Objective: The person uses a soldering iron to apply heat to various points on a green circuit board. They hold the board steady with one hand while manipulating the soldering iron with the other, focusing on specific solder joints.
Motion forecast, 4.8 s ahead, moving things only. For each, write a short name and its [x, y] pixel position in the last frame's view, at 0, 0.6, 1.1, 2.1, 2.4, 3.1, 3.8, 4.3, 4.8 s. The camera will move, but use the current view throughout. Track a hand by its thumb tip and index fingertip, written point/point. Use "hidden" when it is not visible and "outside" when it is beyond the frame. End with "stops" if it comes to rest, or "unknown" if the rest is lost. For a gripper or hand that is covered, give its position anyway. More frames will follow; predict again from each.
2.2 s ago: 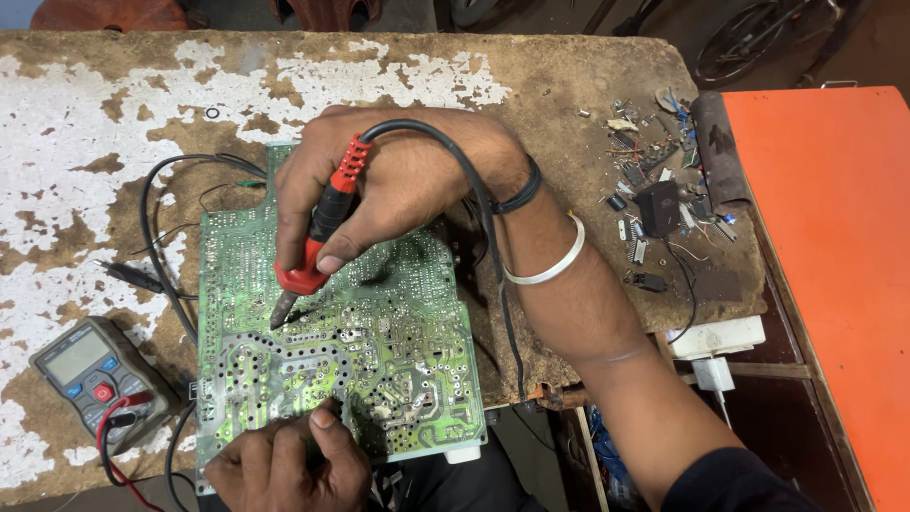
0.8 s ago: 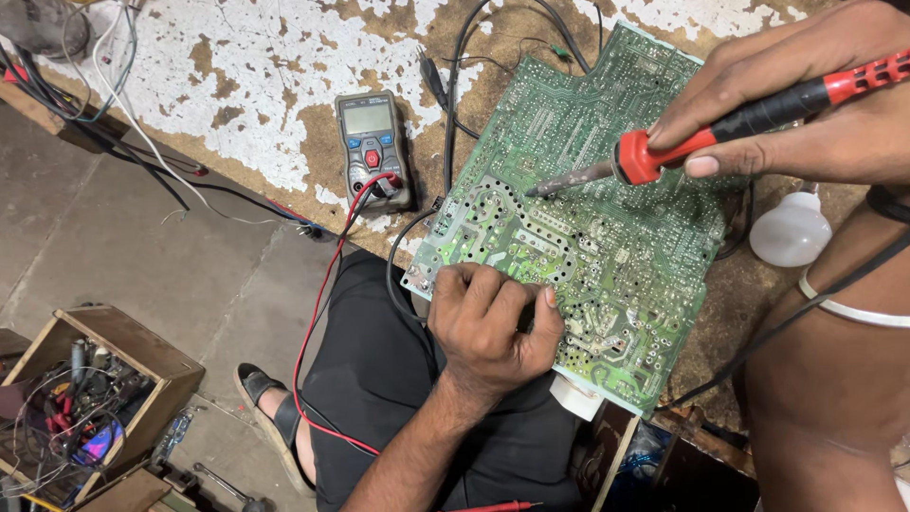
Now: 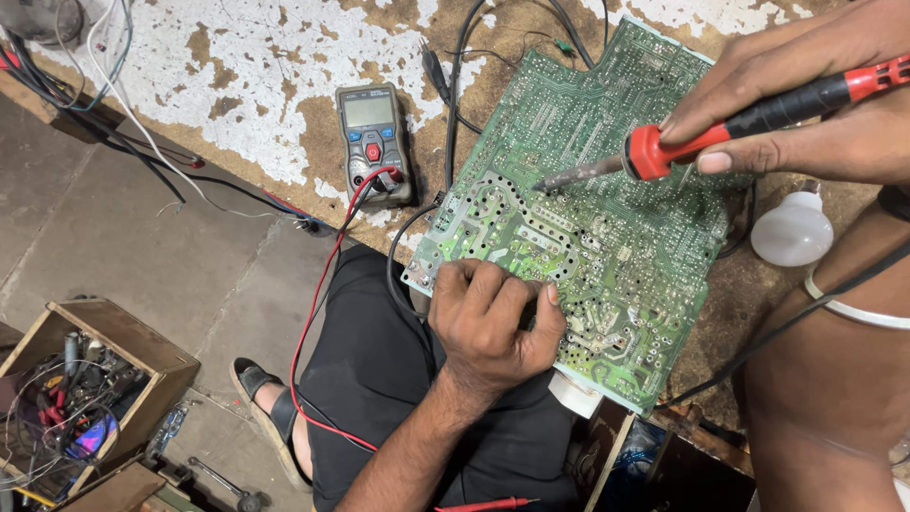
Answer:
red and black soldering iron: [677, 145] [667, 141] [669, 126] [671, 129] [669, 131] [670, 133] [753, 63] [852, 459] [838, 452]
green circuit board: [583, 212] [582, 206] [584, 208] [585, 208] [583, 208] [583, 209] [591, 206] [572, 205] [563, 208]
left hand: [547, 284]/[530, 298] [550, 285]/[533, 295] [548, 286]/[532, 299] [549, 286]/[532, 299] [548, 285]/[532, 299] [549, 286]/[532, 299] [546, 281]/[528, 293] [517, 282]/[496, 297] [505, 275]/[485, 290]
right hand: [701, 162]/[671, 133] [694, 159]/[665, 131] [696, 138]/[664, 108] [697, 144]/[668, 112] [694, 144]/[664, 115] [697, 146]/[667, 116] [767, 106]/[752, 76] [896, 494]/[876, 485] [872, 484]/[852, 471]

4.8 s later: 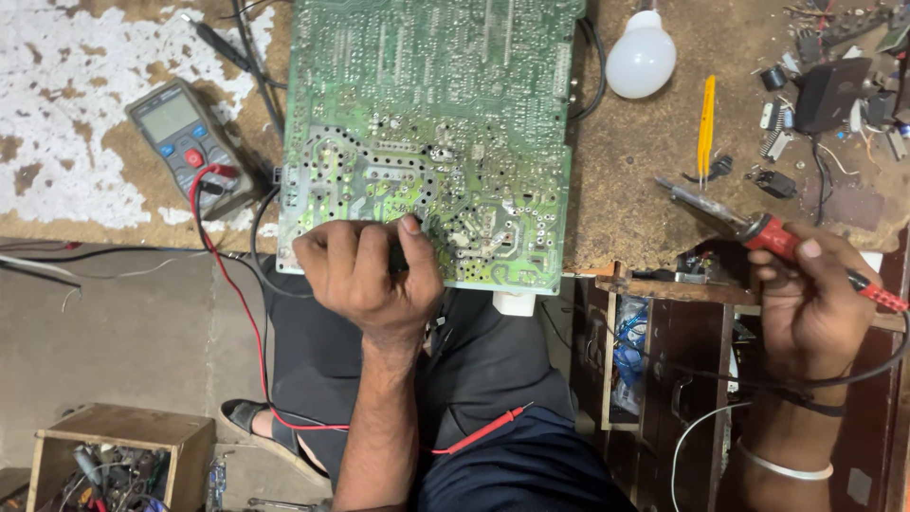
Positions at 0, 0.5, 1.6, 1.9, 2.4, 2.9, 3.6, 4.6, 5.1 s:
red and black soldering iron: [781, 242] [895, 269] [820, 134] [796, 90] outside outside outside outside outside
green circuit board: [431, 128] [419, 131] [460, 111] [464, 105] [468, 118] [459, 122] stops
left hand: [406, 217]/[395, 239] [394, 220]/[383, 248] [446, 198]/[434, 212] [459, 190]/[447, 203] [460, 206]/[452, 211] [468, 230]/[457, 228] [470, 235]/[461, 230] stops
right hand: [815, 257]/[797, 253] [904, 289]/[884, 286] [841, 187]/[831, 183] [790, 132]/[784, 123] outside outside outside outside outside

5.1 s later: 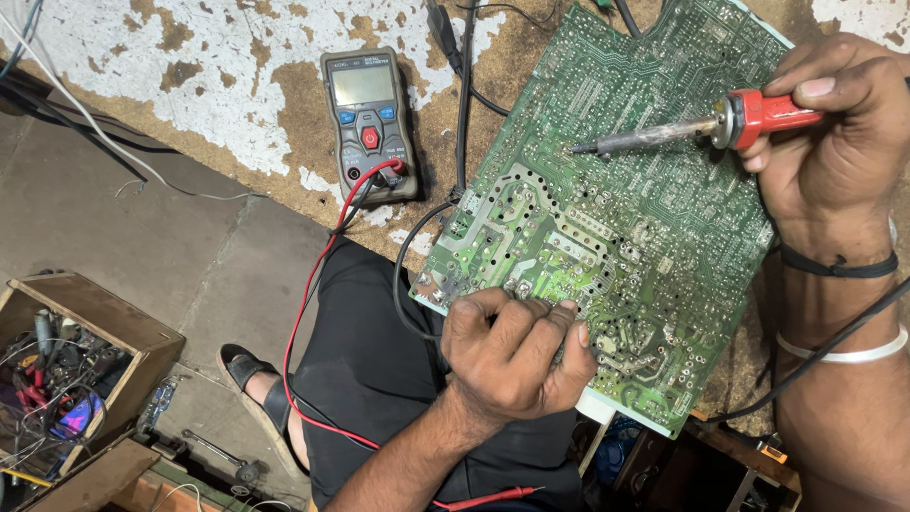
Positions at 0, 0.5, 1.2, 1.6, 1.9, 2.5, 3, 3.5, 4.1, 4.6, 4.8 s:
red and black soldering iron: [765, 115] [763, 111] [751, 119] [748, 111] [745, 112] [746, 113] [750, 113] [748, 111] stops
right hand: [824, 86]/[802, 120] [821, 88]/[800, 120] [806, 99]/[771, 120] [805, 90]/[776, 114] [806, 86]/[769, 109] [808, 89]/[771, 112] [812, 89]/[776, 113] [807, 90]/[772, 113] [802, 86]/[766, 109] [804, 79]/[774, 106] [806, 80]/[775, 106]

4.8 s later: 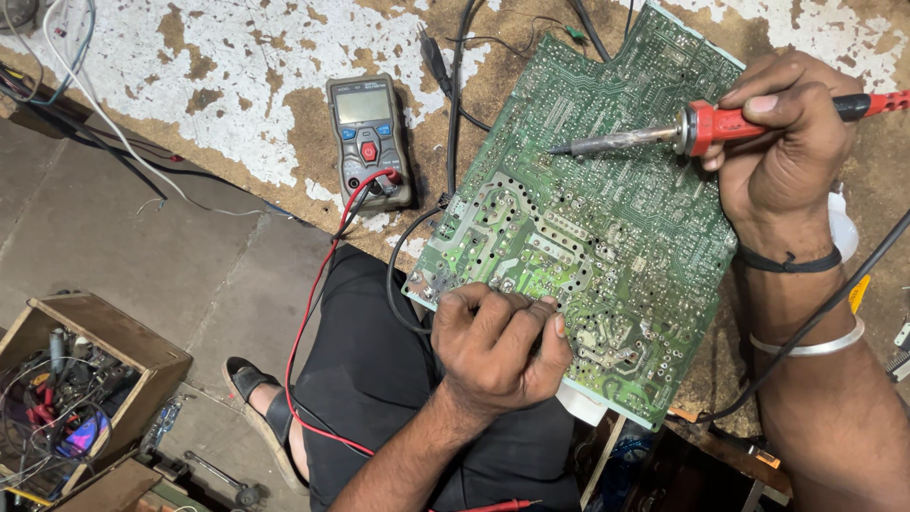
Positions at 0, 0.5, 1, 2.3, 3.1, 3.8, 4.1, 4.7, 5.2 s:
red and black soldering iron: [719, 125] [720, 128] [719, 130] [688, 123] [686, 125] [686, 127] [678, 148] [667, 166] [676, 162]
right hand: [772, 100]/[746, 124] [773, 106]/[741, 126] [769, 107]/[738, 127] [730, 104]/[712, 117] [726, 105]/[708, 117] [723, 110]/[708, 123] [701, 141]/[706, 139] [674, 178]/[688, 159] [683, 176]/[698, 161]

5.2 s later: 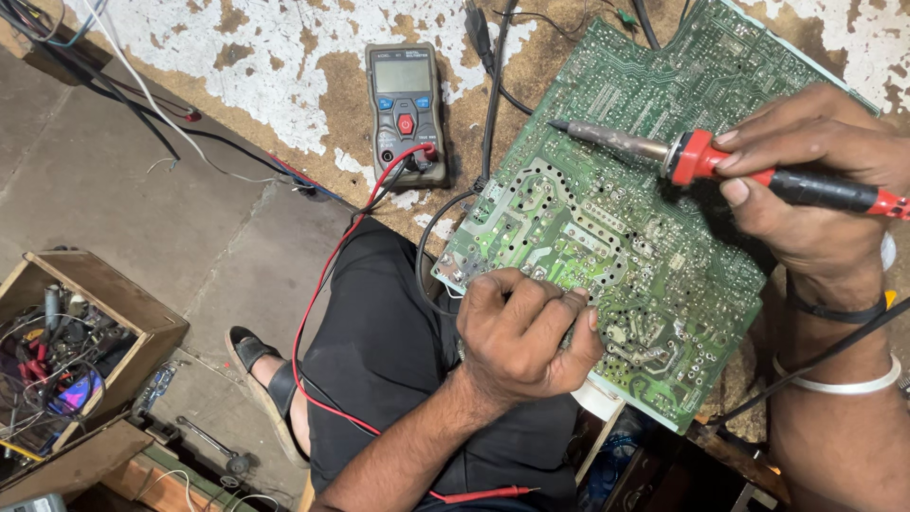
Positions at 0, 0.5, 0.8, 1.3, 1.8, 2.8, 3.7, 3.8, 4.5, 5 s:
red and black soldering iron: [712, 162] [708, 167] [704, 167] [717, 164] [709, 166] [724, 132] stops
right hand: [719, 177]/[735, 163] [709, 185]/[727, 169] [707, 184]/[724, 172] [718, 182]/[738, 170] [712, 183]/[730, 171] [763, 116]/[735, 121] [771, 112]/[740, 122] stops

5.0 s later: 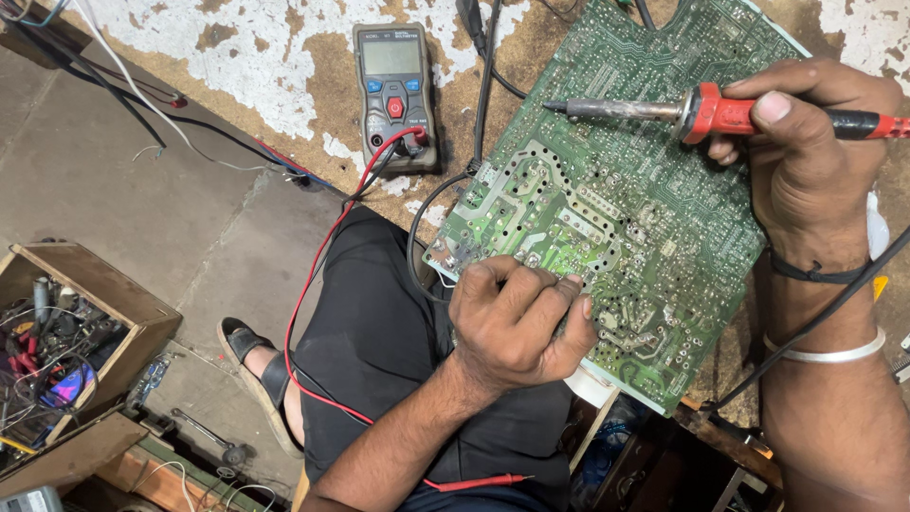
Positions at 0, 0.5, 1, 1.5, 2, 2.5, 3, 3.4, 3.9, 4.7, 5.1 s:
red and black soldering iron: [724, 115] [711, 139] [703, 162] stops
right hand: [766, 94]/[735, 106] [733, 135]/[730, 126] [717, 167]/[724, 145] [707, 171]/[728, 143] [706, 171]/[726, 141] [708, 172]/[727, 145] [713, 174]/[727, 146] [710, 178]/[722, 146] [704, 172]/[722, 140] [716, 172]/[729, 143] [707, 170]/[724, 140]

